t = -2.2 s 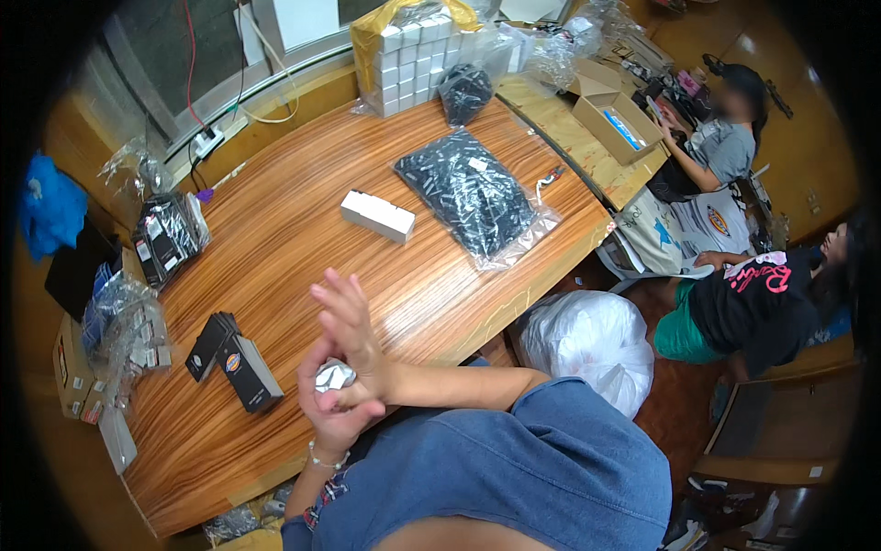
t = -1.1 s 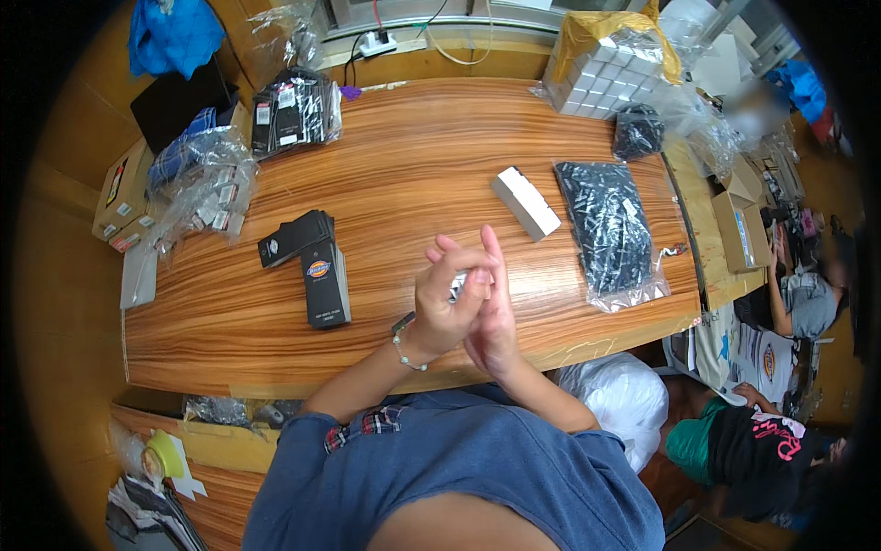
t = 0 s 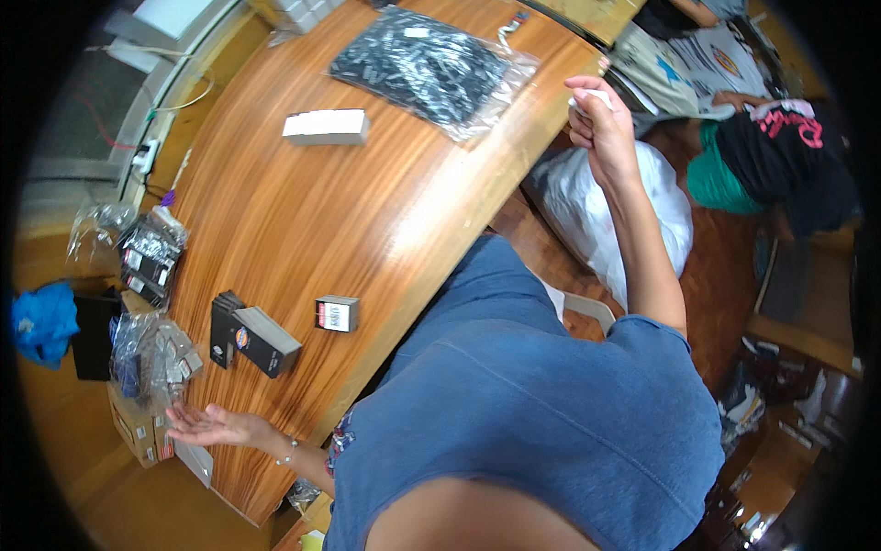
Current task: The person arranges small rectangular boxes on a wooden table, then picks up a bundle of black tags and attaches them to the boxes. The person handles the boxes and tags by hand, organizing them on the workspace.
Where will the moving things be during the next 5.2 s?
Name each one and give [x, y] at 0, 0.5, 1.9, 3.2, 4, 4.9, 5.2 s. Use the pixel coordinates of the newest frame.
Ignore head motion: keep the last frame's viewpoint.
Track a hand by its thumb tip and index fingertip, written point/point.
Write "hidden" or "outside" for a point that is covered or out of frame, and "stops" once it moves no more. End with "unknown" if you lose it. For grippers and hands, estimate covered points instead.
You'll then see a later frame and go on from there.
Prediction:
crumpled white paper ball: [592, 99] [571, 182] hidden hidden hidden hidden hidden
left hand: [203, 406]/[164, 428] [213, 397]/[170, 417] [244, 401]/[227, 414] [249, 396]/[233, 407] [259, 388]/[245, 388] [255, 388]/[242, 386] [261, 393]/[249, 391]
right hand: [575, 92]/[567, 86] [570, 157]/[566, 179] [543, 201]/[556, 214] [556, 273]/[570, 273] [602, 174]/[615, 179] [600, 167]/[610, 171] [603, 148]/[611, 151]

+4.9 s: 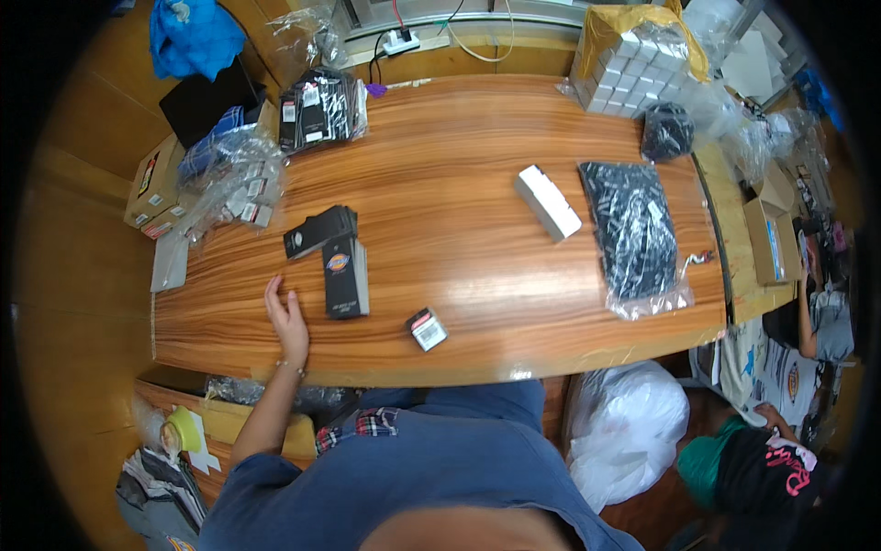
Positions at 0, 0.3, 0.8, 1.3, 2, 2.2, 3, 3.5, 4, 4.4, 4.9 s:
crumpled white paper ball: hidden hidden hidden hidden [409, 365] [269, 306] [208, 256] [207, 265] stops
thick stack of wide black Dickies tags: [344, 278] [344, 278] [344, 278] [344, 278] [344, 278] [344, 278] [344, 278] [344, 278] [348, 276] [336, 293] [419, 241]
left hand: [288, 291]/[278, 277] [288, 299]/[279, 287] [291, 303]/[279, 291] [262, 312]/[245, 304] [416, 391]/[393, 356] [257, 308]/[248, 289] [212, 245]/[191, 248] [317, 282]/[305, 260] [325, 289]/[334, 272] [328, 306]/[332, 287] [411, 228]/[397, 200]
right hand: [648, 388]/[651, 396] [662, 378]/[664, 385] [656, 374]/[658, 379] [572, 419]/[570, 419] [409, 326]/[380, 292] [408, 315]/[393, 260] [433, 350]/[430, 302] [421, 330]/[425, 276] [348, 277]/[359, 281] [345, 297]/[356, 260] [439, 267]/[430, 210]

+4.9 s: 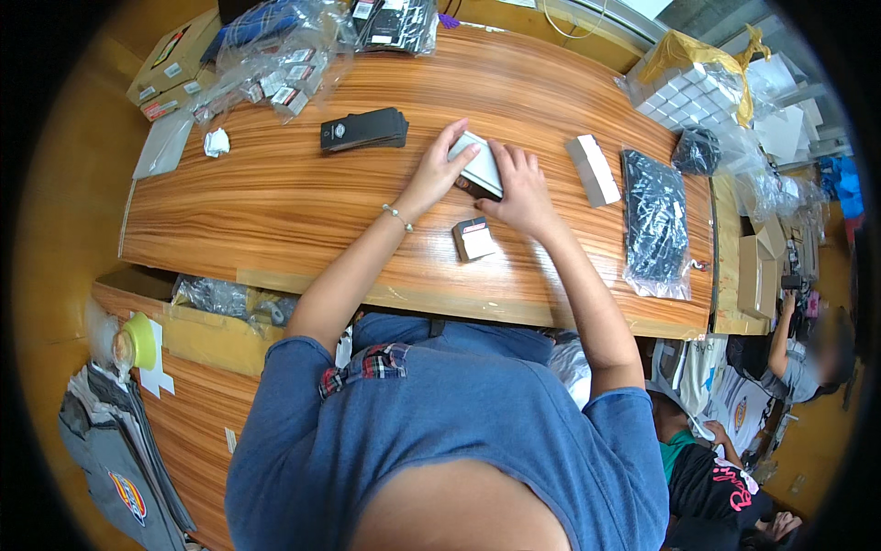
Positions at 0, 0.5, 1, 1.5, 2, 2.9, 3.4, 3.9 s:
thick stack of wide black Dickies tags: [478, 165] [481, 169] [488, 167] [478, 164] [469, 170] [505, 164] [498, 173] [522, 212]
left hand: [475, 150]/[464, 122] [479, 155]/[470, 125] [477, 145]/[476, 129] [469, 190]/[462, 125] [463, 195]/[460, 135] [479, 181]/[527, 136] [473, 182]/[520, 147] [514, 206]/[523, 188]
right hand: [485, 198]/[497, 140] [481, 195]/[504, 139] [486, 197]/[517, 147] [477, 196]/[510, 144] [487, 203]/[500, 146] [474, 193]/[508, 141] [464, 198]/[502, 151] [515, 227]/[519, 209]

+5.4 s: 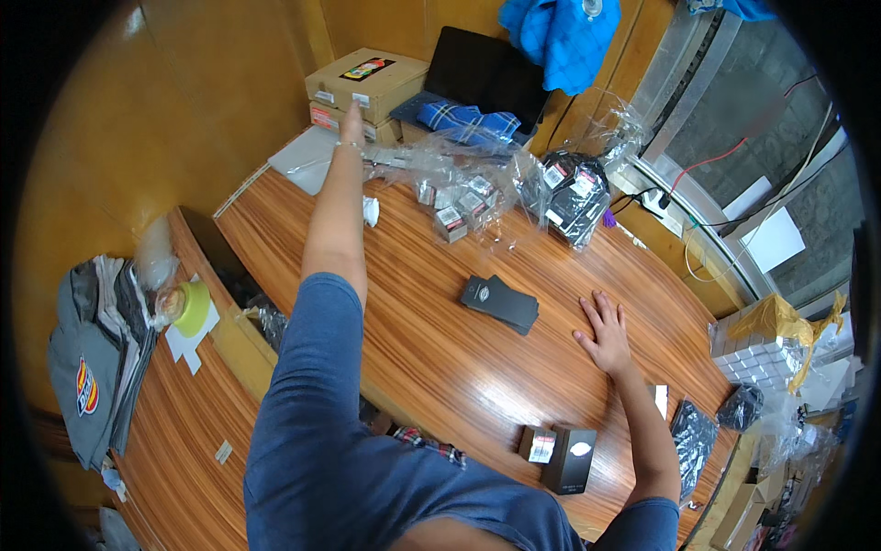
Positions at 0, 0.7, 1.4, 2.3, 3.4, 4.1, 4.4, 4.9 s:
stack of narrow black Dickies tags: [498, 303] [498, 303] [498, 303] [498, 303] [498, 303] [505, 295] [516, 309] [568, 358]
flat brown cardboard box with label: [366, 80] [344, 77] [262, 139] [357, 78] [376, 91] stops
left hand: [354, 100]/[357, 105] [322, 84]/[330, 86] [232, 170]/[241, 166] [339, 91]/[336, 94] [518, 370]/[533, 340] [484, 308]/[495, 272] [494, 320]/[508, 292] [545, 354]/[577, 336]
right hand: [574, 334]/[583, 300] [574, 336]/[584, 301] [567, 327]/[576, 295] [564, 333]/[576, 300] [647, 395]/[650, 374] [614, 425]/[611, 419] [616, 425]/[611, 420] [588, 383]/[603, 353]

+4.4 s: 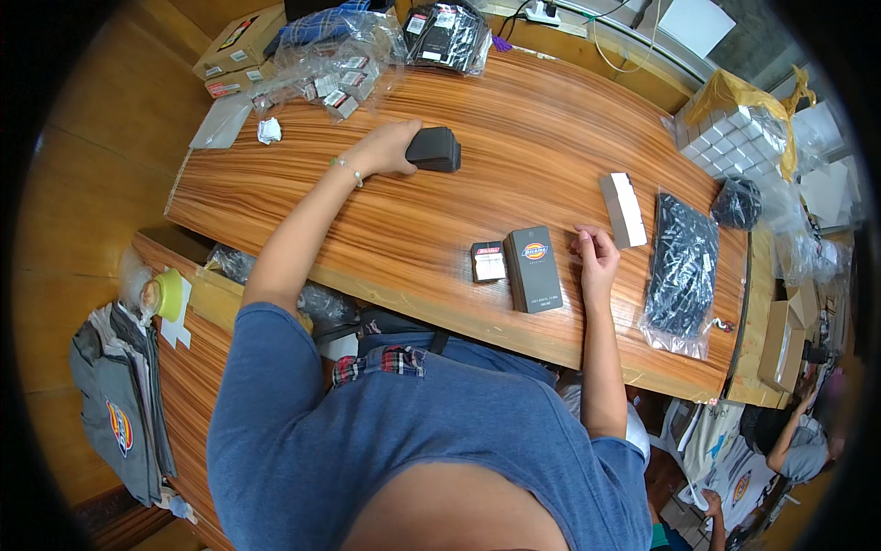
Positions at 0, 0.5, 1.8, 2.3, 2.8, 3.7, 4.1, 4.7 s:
stack of narrow black Dickies tags: [428, 149] [492, 171] [522, 148] [512, 156] [437, 141] [311, 174] stops
long white-edged bundle of small tags: [622, 209] [622, 209] [622, 209] [622, 209] [622, 209] [613, 199] [554, 180] [519, 189]
white paper wrapping strip: hidden hidden hidden hidden hidden hidden [557, 180] [522, 189]
left hand: [411, 167]/[414, 137] [471, 178]/[491, 146] [507, 156]/[500, 127] [504, 168]/[505, 130] [426, 145]/[425, 144] [438, 140]/[420, 101] [547, 186]/[549, 160] [515, 198]/[504, 176]
right hand: [583, 232]/[576, 228] [523, 187]/[531, 156] [534, 168]/[549, 134] [529, 175]/[539, 132] [556, 157]/[569, 133] [608, 212]/[629, 197] [564, 207]/[571, 170] [529, 211]/[530, 182]

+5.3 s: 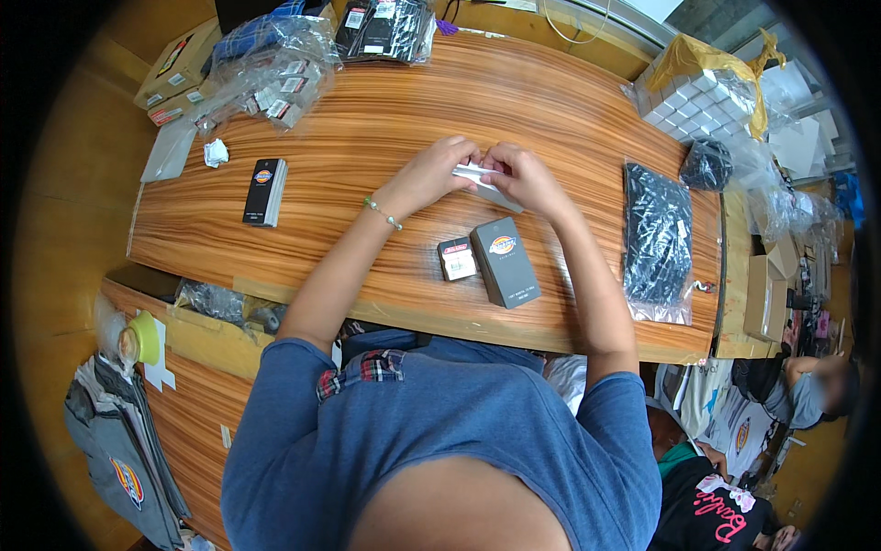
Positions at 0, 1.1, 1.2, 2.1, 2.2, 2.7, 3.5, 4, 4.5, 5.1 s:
long white-edged bundle of small tags: [485, 183] [485, 176] [484, 175] [471, 172] [463, 174] [477, 166] [484, 171] [494, 141] [482, 126] [485, 125]
white paper wrapping strip: [476, 172] [522, 194] [522, 194] [512, 210] [512, 213] [471, 133] [553, 134] [574, 166] [566, 174] [570, 186]
left hand: [477, 183]/[475, 163] [472, 170]/[485, 145] [475, 169]/[484, 146] [464, 158]/[466, 140] [454, 165]/[457, 141] [464, 182]/[473, 147] [472, 181]/[480, 149] [486, 135]/[487, 117] [472, 130]/[468, 124] [458, 118]/[457, 121]
right hand: [485, 177]/[489, 166] [498, 192]/[505, 174] [498, 191]/[504, 173] [477, 202]/[486, 165] [478, 203]/[481, 158] [483, 192]/[490, 149] [489, 189]/[490, 154] [501, 139]/[505, 134] [478, 145]/[495, 124] [501, 137]/[502, 123]

